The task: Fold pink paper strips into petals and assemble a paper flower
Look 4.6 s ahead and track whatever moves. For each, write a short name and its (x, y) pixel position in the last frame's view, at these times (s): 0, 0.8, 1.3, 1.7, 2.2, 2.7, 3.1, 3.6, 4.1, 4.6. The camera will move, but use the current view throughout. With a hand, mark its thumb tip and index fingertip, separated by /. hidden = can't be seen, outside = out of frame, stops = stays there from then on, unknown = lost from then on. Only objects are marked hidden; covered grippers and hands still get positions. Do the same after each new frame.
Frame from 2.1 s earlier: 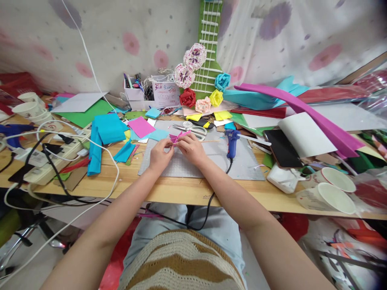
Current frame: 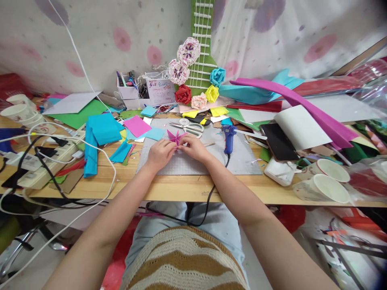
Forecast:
left hand: (175, 148)/(176, 147) (175, 148)/(176, 148) (175, 148)/(174, 147) (174, 148)/(173, 150) (174, 147)/(172, 148) (173, 147)/(171, 148) (173, 147)/(171, 148) (173, 147)/(170, 148) stops

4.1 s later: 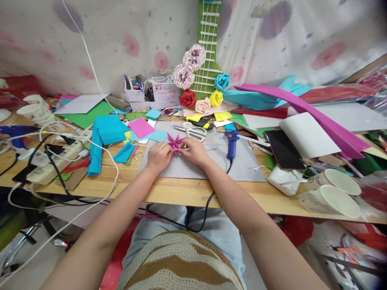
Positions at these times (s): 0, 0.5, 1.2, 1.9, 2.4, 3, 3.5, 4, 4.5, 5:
pink folded paper flower: (175, 144) (173, 143) (172, 146) (172, 147) (172, 147) (174, 150) (175, 155) (175, 154) (177, 141) (175, 142)
thin wooden stick: (204, 143) (203, 149) (201, 149) (202, 148) (203, 150) (203, 147) (203, 147) (203, 149) (206, 150) (204, 153)
right hand: (178, 149)/(181, 149) (174, 151)/(174, 150) (174, 153)/(173, 150) (175, 151)/(175, 151) (174, 152)/(175, 151) (177, 152)/(176, 153) (176, 155)/(176, 156) (177, 155)/(176, 156) (181, 143)/(180, 146) (178, 144)/(179, 146)

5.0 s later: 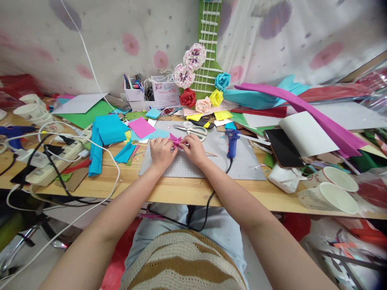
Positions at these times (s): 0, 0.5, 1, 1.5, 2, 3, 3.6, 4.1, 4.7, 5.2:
right hand: (179, 143)/(180, 145) (179, 147)/(179, 148) (177, 149)/(177, 148) (178, 149)/(178, 150) (179, 148)/(178, 149) (179, 148)/(179, 150) (181, 144)/(179, 146) (181, 143)/(180, 145) (180, 146)/(181, 148) (180, 152)/(181, 151)

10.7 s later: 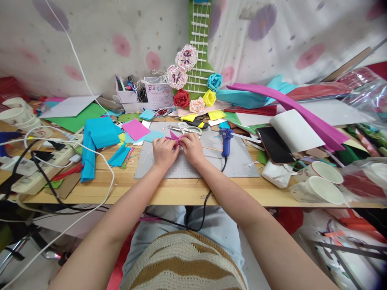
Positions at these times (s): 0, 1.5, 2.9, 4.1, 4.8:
pink folded paper flower: (175, 139) (172, 137) (177, 147) (171, 138) (172, 143)
thin wooden stick: (205, 147) (200, 153) (206, 152) (200, 154) (206, 155)
left hand: (179, 145)/(178, 147) (175, 143)/(174, 146) (178, 149)/(174, 149) (172, 142)/(171, 143) (170, 146)/(168, 144)
right hand: (180, 142)/(176, 142) (178, 142)/(173, 142) (179, 148)/(178, 150) (177, 144)/(172, 142) (178, 147)/(179, 146)

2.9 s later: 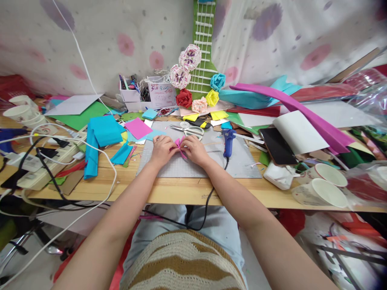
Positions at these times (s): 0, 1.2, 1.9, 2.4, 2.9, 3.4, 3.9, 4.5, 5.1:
pink folded paper flower: (179, 147) (173, 137) (174, 142) (173, 142) (173, 142) (173, 140) (171, 144) stops
thin wooden stick: (207, 151) (202, 154) (208, 155) (206, 155) (207, 155) (207, 155) (209, 154) (200, 154) (203, 154)
left hand: (180, 148)/(176, 148) (174, 142)/(173, 143) (172, 145)/(170, 143) (173, 143)/(165, 137) (174, 146)/(171, 137) (173, 145)/(170, 136) (167, 141)/(165, 135) (167, 145)/(166, 136) (164, 144)/(160, 136)
right hand: (181, 147)/(180, 149) (179, 143)/(174, 141) (180, 146)/(181, 146) (179, 146)/(178, 145) (179, 145)/(181, 146) (180, 146)/(182, 146) (182, 144)/(183, 144) (176, 150)/(174, 142) (176, 149)/(176, 145)

